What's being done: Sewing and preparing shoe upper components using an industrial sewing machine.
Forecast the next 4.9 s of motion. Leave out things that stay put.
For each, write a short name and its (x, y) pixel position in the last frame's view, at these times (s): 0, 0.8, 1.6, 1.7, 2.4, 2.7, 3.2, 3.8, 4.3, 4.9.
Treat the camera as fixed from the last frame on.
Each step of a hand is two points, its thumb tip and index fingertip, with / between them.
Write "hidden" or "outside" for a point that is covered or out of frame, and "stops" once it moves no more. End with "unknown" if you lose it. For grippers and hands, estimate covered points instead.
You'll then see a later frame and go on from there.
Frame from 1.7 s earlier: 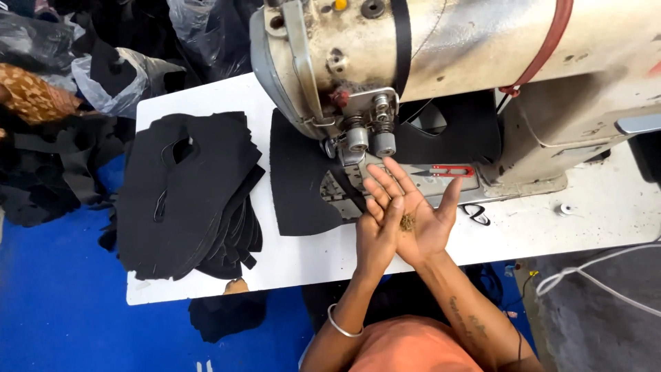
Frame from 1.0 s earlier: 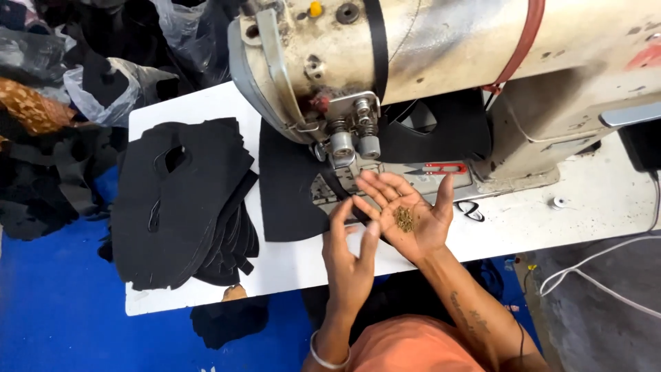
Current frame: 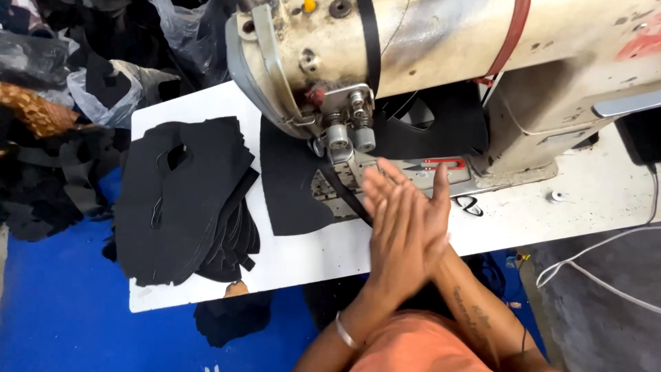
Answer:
pinch of brown tobacco-like flakes: hidden (413, 215) (400, 219) (401, 218) (404, 220) (397, 226) (385, 234) (371, 239) (294, 251) hidden
left hand: (431, 270)/(400, 232) (428, 229)/(409, 190) (394, 225)/(392, 219) (395, 223)/(391, 216) (399, 220)/(395, 218) (384, 242)/(388, 241) (338, 223)/(358, 206) (336, 205)/(379, 192) (239, 191)/(321, 167) (206, 313)/(208, 206)
right hand: (444, 164)/(382, 160) (451, 170)/(388, 160) (433, 172)/(369, 171) (433, 174)/(368, 172) (429, 172)/(368, 177) (421, 176)/(383, 185) (431, 187)/(354, 191) (443, 196)/(371, 188) (421, 223)/(422, 201) (400, 222)/(395, 205)

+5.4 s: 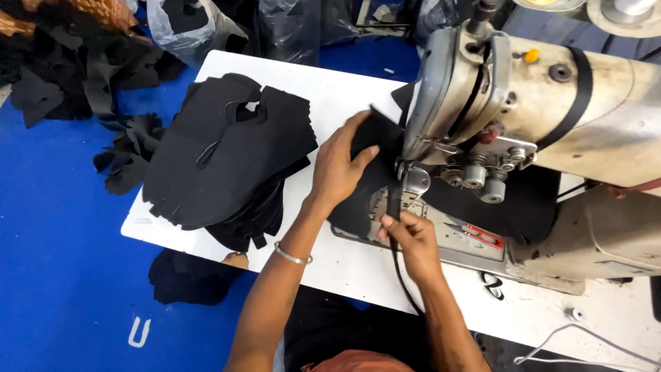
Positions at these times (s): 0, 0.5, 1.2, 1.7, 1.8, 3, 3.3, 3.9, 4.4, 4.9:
black binding tape: (393, 202) (386, 220) (388, 230) (388, 267) (387, 266) (382, 256) (384, 254) (394, 212) (384, 253) (389, 259)
black fabric shoe upper: (370, 170) (349, 177) stops
black fabric shoe upper: (222, 150) (222, 150) (204, 135) (354, 237) (368, 228) (375, 192) (377, 189) (374, 182) (371, 177) (407, 224)
left hand: (377, 150)/(363, 112) (316, 137)/(298, 113) (211, 158)/(183, 118) (350, 238)/(323, 207) (364, 231)/(357, 207) (380, 197)/(375, 177) (383, 190)/(377, 169) (390, 226)/(374, 198) (381, 216)/(389, 203) (387, 227)/(394, 210)
right hand: (389, 220)/(378, 223) (372, 267)/(363, 270) (376, 287)/(371, 295) outside outside (356, 361)/(362, 368) (358, 351)/(353, 355) (351, 332)/(352, 337) (420, 278)/(386, 282) (432, 246)/(433, 235)

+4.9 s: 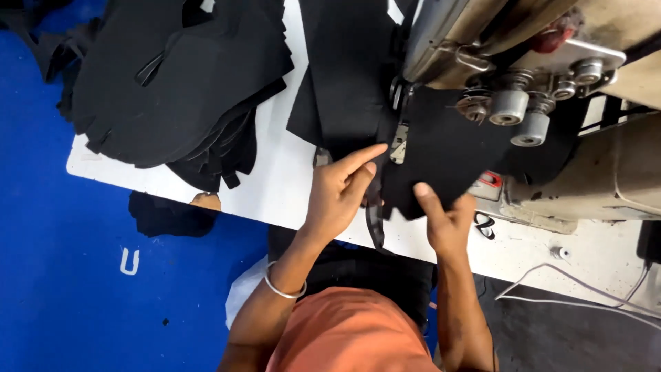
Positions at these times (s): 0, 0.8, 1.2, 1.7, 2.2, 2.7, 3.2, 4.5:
black binding tape: (374, 207) (380, 204) (384, 198) (384, 197) (388, 193) (377, 189) (374, 195) (375, 205)
black fabric shoe upper: (398, 160) (406, 151) (407, 142) (418, 134) (427, 132) (432, 136) (418, 142) (420, 157)
left hand: (373, 167)/(384, 146) (380, 149)/(390, 123) (378, 151)/(388, 125) (380, 145)/(391, 120) (386, 148)/(393, 121) (382, 149)/(391, 120) (378, 142)/(393, 112) (381, 152)/(391, 119)
right hand: (425, 188)/(427, 174) (422, 162)/(417, 143) (409, 165)/(422, 141) (406, 155)/(419, 136) (393, 162)/(393, 150) (376, 162)/(376, 146) (430, 136)/(428, 125) (427, 169)/(416, 149)

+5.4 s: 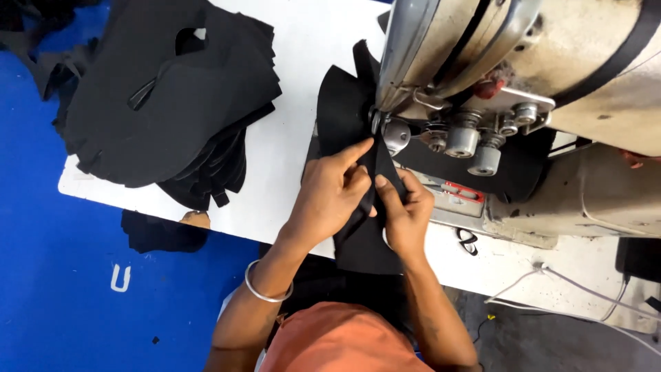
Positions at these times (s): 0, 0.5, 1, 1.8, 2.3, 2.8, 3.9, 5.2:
black binding tape: (362, 207) (368, 180) (363, 166) (347, 190) (358, 178) (360, 183) (361, 170) (357, 218)
black fabric shoe upper: (362, 170) (339, 138) (324, 142) (310, 130) (310, 130) (344, 133) (296, 122) (296, 122)
black fabric shoe upper: (165, 93) (165, 93) (165, 93) (165, 93) (165, 93) (165, 93) (174, 81) (342, 153)
left hand: (363, 172)/(373, 141) (361, 179)/(372, 146) (347, 220)/(362, 180) (313, 298)/(313, 261) (331, 145)/(296, 95) (346, 120)/(344, 103) (147, 50)/(97, 33) (352, 172)/(336, 139)
right hand: (378, 180)/(375, 174) (359, 180)/(352, 171) (360, 187)/(349, 185) (356, 171)/(350, 166) (356, 198)/(344, 210) (350, 227)/(346, 233) (337, 220)/(342, 227) (336, 329)/(343, 330)

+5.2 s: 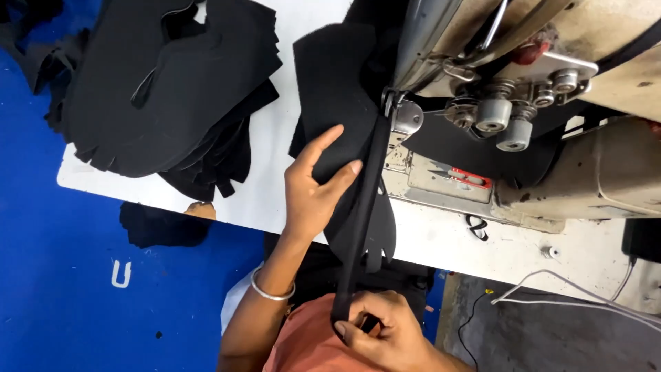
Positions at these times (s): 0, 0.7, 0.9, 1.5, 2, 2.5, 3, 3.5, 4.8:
black binding tape: (362, 212) (352, 203) (352, 198) (375, 150) (361, 203) (353, 217) (357, 222) (359, 214) (359, 212)
black fabric shoe upper: (346, 145) (344, 135) (348, 124) (350, 115) (350, 117) (350, 117) (395, 173) (398, 162) (398, 156)
left hand: (357, 165)/(339, 130) (353, 144)/(349, 114) (356, 136)/(351, 106) (376, 166)/(358, 144) (364, 158)/(365, 145) (369, 170)/(376, 149) (368, 173)/(375, 148) (373, 153)/(379, 131) (373, 152)/(378, 132)
right hand: (342, 325)/(350, 325) (324, 310)/(336, 312) (324, 302)/(335, 305) (338, 285)/(349, 292) (347, 284)/(354, 290) (408, 204)/(362, 194) (401, 200)/(402, 183) (405, 182)/(403, 171) (376, 177)/(380, 161)

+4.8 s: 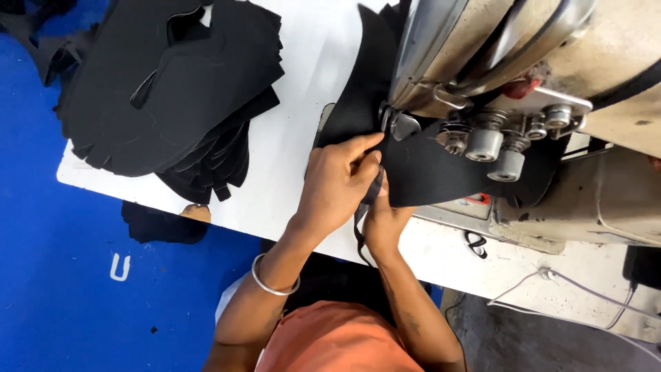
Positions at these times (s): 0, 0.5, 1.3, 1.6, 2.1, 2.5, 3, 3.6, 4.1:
black binding tape: (362, 215) (359, 203) (371, 217) (377, 220) (372, 225) (367, 246) (369, 249) (379, 247) (381, 229)
black fabric shoe upper: (403, 160) (404, 154) (396, 167) (397, 170) (392, 171) (388, 168) (393, 167) (393, 166) (399, 171)
left hand: (377, 155)/(383, 136) (377, 146)/(383, 130) (382, 146)/(388, 127) (382, 155)/(389, 132) (383, 151)/(391, 132) (387, 154)/(393, 135) (391, 149)/(396, 126) (379, 154)/(389, 129) (389, 164)/(393, 134)
right hand: (379, 181)/(385, 165) (353, 220)/(350, 213) (431, 142)/(443, 135) (407, 161)/(416, 151) (403, 157)/(405, 158) (396, 151)/(404, 156) (411, 137)/(414, 141) (419, 160)/(430, 158) (412, 158)/(416, 160)

